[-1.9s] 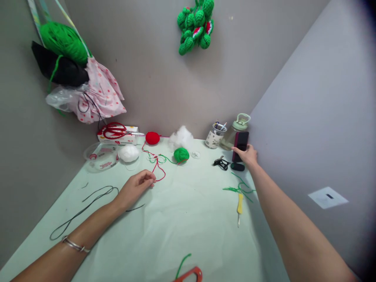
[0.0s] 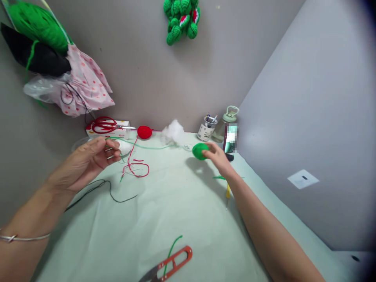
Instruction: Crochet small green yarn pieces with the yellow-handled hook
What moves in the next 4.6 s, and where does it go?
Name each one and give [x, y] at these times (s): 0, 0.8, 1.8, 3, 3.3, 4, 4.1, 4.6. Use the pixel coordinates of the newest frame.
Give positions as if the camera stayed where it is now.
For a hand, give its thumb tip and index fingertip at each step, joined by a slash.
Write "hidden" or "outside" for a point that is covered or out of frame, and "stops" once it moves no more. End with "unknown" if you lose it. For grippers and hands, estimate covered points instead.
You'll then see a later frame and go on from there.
yellow-handled crochet hook: [228, 192] [228, 192] [228, 192] [228, 192] [228, 192] [226, 185] [226, 184] [225, 180]
short green yarn scrap: [172, 248] [172, 248] [172, 248] outside [189, 239] [211, 207] [210, 208] [217, 206]
green working yarn end: [113, 141] [133, 157] [161, 170] [141, 180] [160, 196] [162, 208] [163, 209] [166, 209]
left hand: [111, 139]/[111, 148] [130, 155]/[130, 158] [152, 178]/[162, 174] [137, 187]/[140, 191] [159, 202]/[158, 206] [161, 209]/[162, 213] [162, 211]/[163, 215] [165, 215]/[166, 218]

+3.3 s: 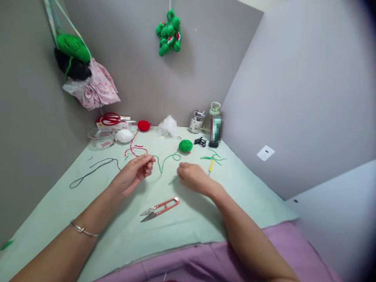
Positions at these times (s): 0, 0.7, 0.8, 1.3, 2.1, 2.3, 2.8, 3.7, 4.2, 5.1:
yellow-handled crochet hook: [211, 166] [210, 163] [210, 162] [210, 160] [175, 166] [169, 168] [171, 168] [176, 167] [173, 170] [174, 166]
short green yarn scrap: [174, 180] [192, 166] [191, 167] [194, 161] stops
green working yarn end: [156, 159] [157, 171] [158, 172] [159, 171] [162, 165] [161, 166] [161, 167] [159, 170] [162, 171] [163, 170]
left hand: [154, 155]/[154, 161] [156, 166]/[157, 171] [157, 167]/[158, 172] [159, 169]/[160, 173] [158, 166]/[163, 167] [160, 167]/[166, 170] [162, 170]/[166, 172] [163, 172]/[161, 175] [163, 171]/[162, 171] [163, 173]/[160, 170]
right hand: [183, 176]/[182, 180] [197, 166]/[197, 164] [195, 166]/[197, 165] [207, 165]/[210, 154] [164, 172]/[167, 175] [157, 175]/[163, 178] [160, 175]/[163, 175] [163, 171]/[166, 176] [160, 180]/[165, 179] [163, 172]/[167, 172]

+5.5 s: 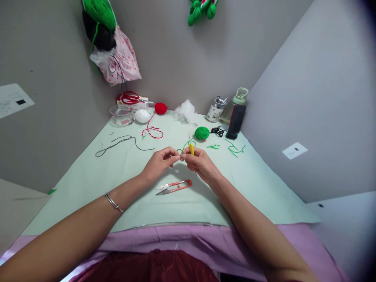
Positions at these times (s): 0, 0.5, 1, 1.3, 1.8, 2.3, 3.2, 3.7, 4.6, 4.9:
left hand: [182, 156]/[179, 159] [182, 157]/[179, 156] [182, 154]/[178, 157] [181, 153]/[180, 158] [178, 151]/[176, 152] [182, 156]/[179, 156] [182, 155]/[179, 156] [182, 155]/[179, 158] stops
right hand: [180, 155]/[184, 156] [180, 154]/[184, 155] [181, 149]/[184, 155] [177, 155]/[180, 160] [180, 151]/[183, 160] [177, 154]/[181, 164] [178, 156]/[177, 151] [178, 155]/[183, 160] [178, 156]/[183, 161] [182, 152]/[187, 161]

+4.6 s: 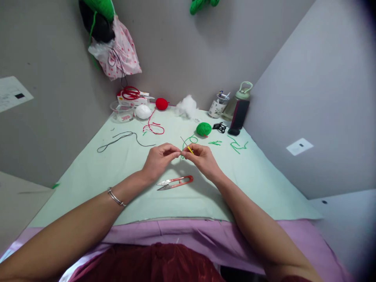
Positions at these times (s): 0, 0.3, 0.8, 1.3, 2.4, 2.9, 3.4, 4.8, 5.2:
yellow-handled crochet hook: [190, 150] [192, 147] [195, 147] [202, 150] [203, 151] [195, 163] [190, 167] [206, 143] [206, 144]
green working yarn end: [182, 154] [183, 153] [183, 153] [182, 152] [177, 147] [177, 148] [178, 148] [184, 150] [183, 150]
left hand: [183, 154]/[181, 154] [184, 154]/[181, 156] [184, 152]/[181, 155] [184, 152]/[180, 155] [179, 145]/[176, 149] [179, 146]/[176, 151] [181, 148]/[176, 153] [185, 150]/[182, 153] [184, 148]/[182, 153]
right hand: [180, 152]/[185, 156] [184, 148]/[189, 157] [184, 149]/[188, 155] [201, 133]/[193, 147] [189, 148]/[188, 149] [184, 154]/[177, 154] [182, 157]/[176, 153] [193, 143]/[187, 144] [190, 145]/[185, 146]

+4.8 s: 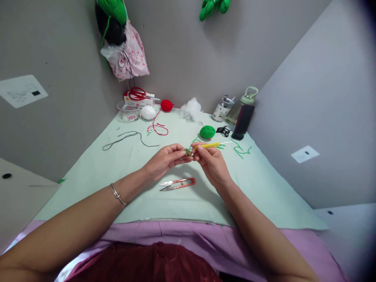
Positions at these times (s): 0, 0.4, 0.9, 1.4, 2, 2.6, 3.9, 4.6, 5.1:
yellow-handled crochet hook: [210, 146] [210, 147] [209, 150] [214, 155] [216, 155] [215, 152] [202, 140] [209, 148] [203, 154]
green working yarn end: [188, 152] [188, 152] [188, 151] [189, 152] [191, 152] [191, 151] [184, 148] stops
left hand: [189, 151]/[186, 155] [189, 150]/[186, 155] [189, 149]/[184, 154] [190, 150]/[190, 155] [193, 152]/[190, 155] [193, 153]/[189, 156] [185, 147]/[181, 151] stops
right hand: [198, 146]/[192, 146] [195, 147]/[190, 147] [193, 150]/[188, 149] [196, 156]/[191, 153] [196, 156]/[194, 154] [197, 154]/[195, 151] [206, 147]/[198, 143] [222, 145]/[210, 146] [209, 158]/[200, 153]

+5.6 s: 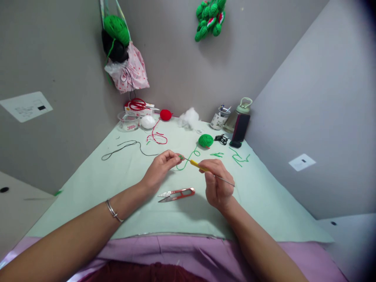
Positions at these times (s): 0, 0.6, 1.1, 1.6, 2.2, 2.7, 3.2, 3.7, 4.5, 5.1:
yellow-handled crochet hook: [200, 167] [196, 166] [210, 156] [213, 158] [213, 158] [211, 159] [210, 160] [207, 162] [220, 164] [252, 199]
green working yarn end: [181, 157] [182, 158] [184, 160] [186, 162] [187, 161] [188, 162] [188, 162] [189, 164] [199, 171] [222, 198]
left hand: [182, 157]/[179, 161] [184, 158]/[180, 162] [186, 160]/[182, 164] [187, 161]/[184, 165] [188, 161]/[185, 164] [191, 165]/[185, 169] [190, 164]/[187, 169] [193, 167]/[188, 172] [190, 162]/[186, 164] [202, 175]/[215, 191]
right hand: [207, 172]/[197, 166] [202, 171]/[193, 165] [208, 153]/[204, 154] [202, 156]/[200, 158] [204, 156]/[199, 156] [199, 158]/[191, 157] [195, 160]/[191, 158] [188, 164]/[192, 164] [200, 168]/[205, 167] [223, 195]/[231, 197]

